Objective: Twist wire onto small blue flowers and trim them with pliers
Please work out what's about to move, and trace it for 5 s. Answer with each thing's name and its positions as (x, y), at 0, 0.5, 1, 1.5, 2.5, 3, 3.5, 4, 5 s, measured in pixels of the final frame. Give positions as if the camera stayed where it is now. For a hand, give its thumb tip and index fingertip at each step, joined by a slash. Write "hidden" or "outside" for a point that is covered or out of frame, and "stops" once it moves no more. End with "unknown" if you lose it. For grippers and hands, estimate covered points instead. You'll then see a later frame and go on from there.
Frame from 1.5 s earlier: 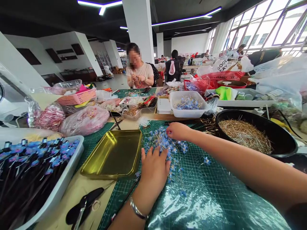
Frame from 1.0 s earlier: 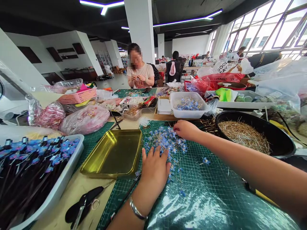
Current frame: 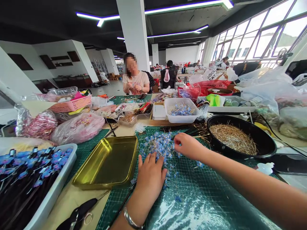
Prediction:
small blue flower with wire: (200, 164) (195, 189) hidden hidden (214, 179) (223, 190) (226, 192) (222, 196) (232, 206)
left hand: (164, 167)/(163, 158) (164, 164)/(166, 160) (198, 168)/(199, 163) (218, 188)/(213, 180) (213, 179)/(210, 181) (224, 194)/(219, 194) (219, 197)/(223, 196) (215, 196)/(223, 197) (203, 193)/(210, 191)
right hand: (173, 144)/(176, 145) (197, 174)/(198, 180) (203, 166)/(194, 165) (220, 183)/(207, 175) (225, 182)/(218, 161) (221, 182)/(228, 195) (222, 182)/(234, 200) (231, 199)/(225, 194) (234, 203)/(232, 204)

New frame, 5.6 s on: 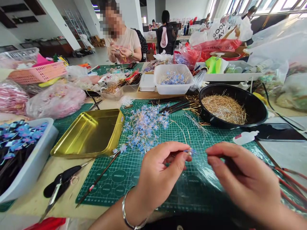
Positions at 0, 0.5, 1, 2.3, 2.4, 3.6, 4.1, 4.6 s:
small blue flower with wire: (190, 152) (179, 149) (185, 140) (189, 150) (185, 147) (183, 150) (182, 155) (178, 150)
red-handled cutting pliers: (285, 179) (285, 179) (281, 168) (235, 168) (223, 182) (207, 175) (200, 174) (210, 175)
left hand: (185, 154)/(191, 149) (177, 144)/(174, 142) (185, 138)/(180, 133) (192, 151)/(184, 146) (189, 149)/(182, 144) (179, 147)/(183, 145) (178, 149)/(177, 147) (173, 146)/(174, 145)
right hand: (215, 155)/(211, 152) outside (278, 177)/(265, 149) (211, 172)/(203, 170) (210, 195)/(204, 186) (186, 177)/(199, 174) (188, 173)/(193, 161) (196, 189)/(203, 187)

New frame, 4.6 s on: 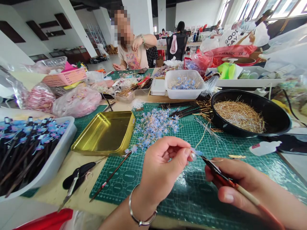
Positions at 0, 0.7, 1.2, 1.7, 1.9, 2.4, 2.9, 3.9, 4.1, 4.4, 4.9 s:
small blue flower with wire: (195, 154) (197, 155) (193, 153) (206, 161) (216, 169) (216, 171) (213, 169) (213, 168) (219, 173) (220, 183) (216, 170)
red-handled cutting pliers: (229, 182) (228, 184) (227, 184) (245, 175) (255, 171) (249, 180) (248, 179) (263, 184) (266, 185) (233, 146) (251, 175)
thin gold wire strand: hidden hidden hidden hidden (267, 193) (258, 228) (247, 222) (247, 182) (247, 175) hidden hidden
left hand: (189, 150)/(190, 149) (190, 153)/(196, 152) (188, 151)/(195, 150) (193, 163)/(211, 164) (202, 172)/(219, 174) (199, 170)/(219, 173) (196, 170)/(214, 174) (200, 172)/(213, 175) (208, 181)/(218, 181) (211, 187)/(222, 193) (211, 189)/(221, 194)
right hand: (216, 195)/(220, 195) (204, 184)/(220, 192) (206, 184)/(214, 184) unknown

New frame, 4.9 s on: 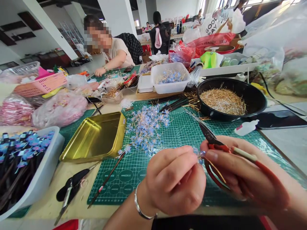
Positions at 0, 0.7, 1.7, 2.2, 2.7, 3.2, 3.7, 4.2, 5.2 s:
small blue flower with wire: (199, 155) (193, 152) (182, 143) (183, 143) (183, 144) (184, 144) (180, 140) (179, 138) (183, 143)
red-handled cutting pliers: (228, 153) (219, 153) hidden hidden hidden (208, 178) (204, 170) (212, 165) (218, 181)
left hand: (195, 173)/(204, 175) (197, 158)/(191, 145) (185, 150)/(181, 141) (184, 149)/(183, 141) (182, 150)/(184, 143) (185, 148)/(180, 142) (182, 144)/(176, 138) (179, 139)/(173, 135) (192, 143)/(181, 139)
right hand: (200, 154)/(214, 171) (190, 151)/(207, 160) unknown

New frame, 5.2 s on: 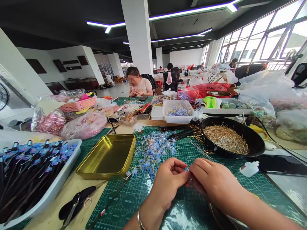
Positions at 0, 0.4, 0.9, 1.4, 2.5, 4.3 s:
small blue flower with wire: (188, 172) (189, 174) (195, 179) (192, 174) hidden hidden
left hand: (195, 172)/(186, 168) (193, 173)/(186, 168) (195, 178)/(191, 171) (193, 175)/(188, 169) (201, 198)/(208, 203) (176, 214)/(183, 209)
right hand: (196, 173)/(194, 180) (197, 175)/(192, 178) (201, 188)/(205, 191) (195, 190)/(210, 199) (207, 192)/(203, 198) (125, 145)/(125, 145)

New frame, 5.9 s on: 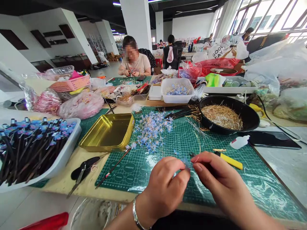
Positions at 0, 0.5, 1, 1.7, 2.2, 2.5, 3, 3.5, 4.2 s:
small blue flower with wire: (188, 165) (188, 170) (187, 161) (186, 152) (193, 165) (185, 154) (183, 154) (173, 144) (180, 149)
left hand: (185, 172)/(192, 171) (189, 171)/(186, 171) (144, 143)/(142, 146) (183, 155)/(188, 155) (186, 164)/(197, 165) (186, 156)/(187, 154) (183, 154)/(180, 153) (175, 143)/(172, 144) (181, 151)/(176, 150)
right hand: (194, 164)/(191, 165) (195, 171)/(190, 174) (180, 154)/(175, 153) (189, 154)/(185, 156) (191, 156)/(188, 161) (192, 153)/(187, 155) (196, 154)/(192, 155) unknown

